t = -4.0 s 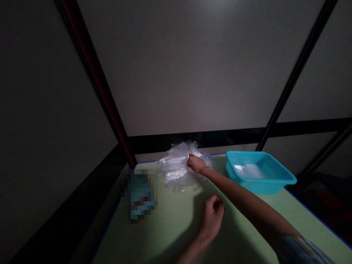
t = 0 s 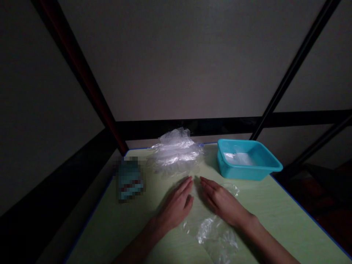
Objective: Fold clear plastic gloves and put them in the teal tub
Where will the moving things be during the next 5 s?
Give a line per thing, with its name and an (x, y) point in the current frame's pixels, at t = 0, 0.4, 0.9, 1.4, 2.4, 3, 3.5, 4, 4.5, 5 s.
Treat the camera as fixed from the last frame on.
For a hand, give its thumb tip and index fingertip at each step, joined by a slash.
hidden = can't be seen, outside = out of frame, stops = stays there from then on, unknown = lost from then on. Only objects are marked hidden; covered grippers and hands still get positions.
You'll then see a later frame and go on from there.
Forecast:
clear plastic glove: (205, 219) (203, 217) (197, 206) (197, 207) (198, 205) (197, 208) (195, 207) (194, 204) stops
left hand: (190, 197)/(196, 182) (195, 202)/(196, 182) (183, 195)/(187, 176) (189, 204)/(190, 182) (190, 205)/(190, 183) (185, 211)/(190, 190) (187, 236)/(194, 211) (186, 231)/(194, 212) (185, 218)/(192, 204) (181, 220)/(189, 204)
right hand: (206, 195)/(198, 182) (197, 211)/(195, 184) (204, 198)/(202, 201) (217, 223)/(205, 207) (232, 220)/(215, 207) (225, 257)/(217, 238) (215, 238)/(209, 234) (215, 222)/(206, 219) (210, 203)/(210, 190) (195, 254)/(192, 211)

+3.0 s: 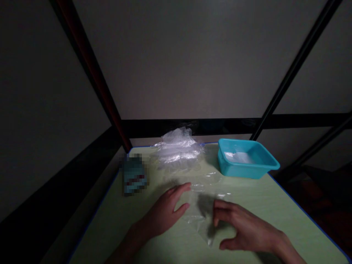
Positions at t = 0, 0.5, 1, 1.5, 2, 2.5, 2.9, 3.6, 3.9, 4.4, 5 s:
clear plastic glove: (198, 202) (196, 202) (195, 199) (195, 197) (195, 198) (193, 195) (190, 217) (199, 214) (199, 227) (202, 226) (203, 200)
left hand: (186, 204)/(191, 185) (188, 228)/(195, 205) (187, 224)/(195, 206) (186, 212)/(193, 200) (183, 213)/(190, 199) (165, 220)/(176, 205) outside/(205, 255) (214, 261)/(222, 241) (185, 212)/(193, 193) (184, 205)/(188, 203) (184, 218)/(190, 211)
right hand: (224, 247)/(216, 229) (214, 229)/(209, 225) (214, 215)/(206, 212) (210, 198)/(210, 186) (196, 244)/(193, 205) (206, 210)/(205, 188) (200, 200)/(192, 187) (207, 173)/(205, 175) (214, 215)/(207, 206) outside (220, 191)/(219, 208)

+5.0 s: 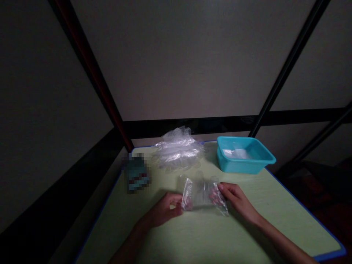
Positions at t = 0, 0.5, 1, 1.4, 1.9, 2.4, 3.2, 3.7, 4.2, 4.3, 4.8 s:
clear plastic glove: (202, 195) (201, 189) (201, 192) (201, 190) (200, 192) (200, 191) (202, 194) (202, 192) (199, 187) (202, 198) (204, 203)
left hand: (185, 211)/(191, 205) (190, 195)/(187, 201) (189, 197)/(184, 194) (185, 199)/(180, 185) (184, 203)/(178, 181) (184, 203)/(178, 180) (204, 217)/(201, 189) (195, 219)/(198, 199) (185, 176)/(182, 180) (189, 176)/(185, 179) (199, 176)/(200, 169)
right hand: (218, 186)/(218, 202) (220, 203)/(221, 203) (219, 191)/(221, 195) (217, 196)/(218, 190) (216, 195)/(216, 188) (217, 195)/(218, 185) (205, 218)/(204, 189) (223, 209)/(218, 211) (220, 179)/(221, 182) (220, 184)/(221, 186) (224, 206)/(226, 198)

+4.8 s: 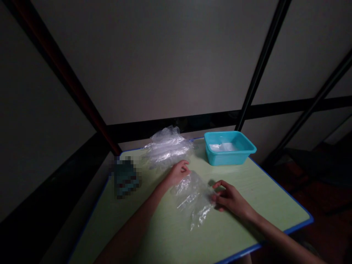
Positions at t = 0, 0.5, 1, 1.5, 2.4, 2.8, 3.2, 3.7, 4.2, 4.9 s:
clear plastic glove: (195, 198) (195, 200) (194, 195) (187, 189) (188, 183) (191, 181) (189, 183) (189, 183) (186, 188) (184, 191)
left hand: (189, 173)/(190, 166) (179, 208)/(189, 201) (178, 208)/(184, 208) (174, 197)/(173, 187) (173, 189)/(167, 176) (193, 187)/(191, 172) (195, 192)/(185, 175) (189, 199)/(184, 174) (181, 209)/(182, 189) (203, 227)/(202, 196)
right hand: (212, 197)/(215, 190) (217, 202)/(208, 197) (211, 195)/(204, 196) (200, 178)/(199, 174) (204, 174)/(202, 171) (196, 183)/(189, 170) (194, 185)/(189, 171) (197, 176)/(191, 165) (211, 181)/(200, 172) (215, 205)/(203, 202)

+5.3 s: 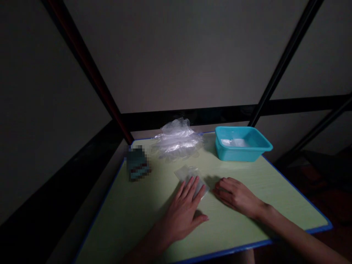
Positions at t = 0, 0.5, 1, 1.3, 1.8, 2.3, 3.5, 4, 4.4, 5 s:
clear plastic glove: (192, 181) (193, 183) (194, 182) (193, 178) (191, 174) (190, 174) (190, 176) (187, 176) (192, 171) (236, 132)
left hand: (206, 220)/(207, 188) (202, 212)/(200, 189) (200, 209)/(200, 188) (192, 190)/(195, 190) (189, 175)/(188, 175) (185, 177)/(181, 169) (195, 192)/(188, 173) (188, 184)/(188, 174) (188, 171)/(189, 174) (192, 171)/(190, 170)
right hand: (217, 195)/(215, 195) (211, 194)/(208, 197) (209, 194)/(203, 197) (205, 180)/(204, 182) (195, 169)/(195, 165) (196, 163)/(194, 159) (196, 184)/(187, 170) (194, 178)/(189, 178) (196, 170)/(198, 164) (238, 130)/(237, 128)

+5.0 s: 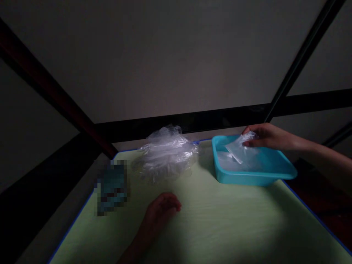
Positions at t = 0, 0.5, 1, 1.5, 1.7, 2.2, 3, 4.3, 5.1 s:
clear plastic glove: (240, 147) (252, 159) (246, 161) stops
clear plastic glove: hidden hidden hidden hidden hidden (159, 153) (157, 150) (183, 221) (182, 219)
left hand: (177, 208)/(176, 203) (177, 210)/(177, 207) (177, 213)/(177, 209) (176, 214)/(176, 209) (177, 213)/(178, 209) (180, 210)/(179, 210) (142, 187)/(139, 180) (166, 239)/(176, 220) (166, 248)/(175, 217)
right hand: (243, 145)/(243, 142) (251, 159)/(248, 159) (250, 161)/(237, 152) (251, 164)/(242, 157) (254, 168)/(251, 171) (165, 156)/(167, 153) (170, 147)/(163, 153) (195, 214)/(184, 214) (196, 221)/(192, 225)

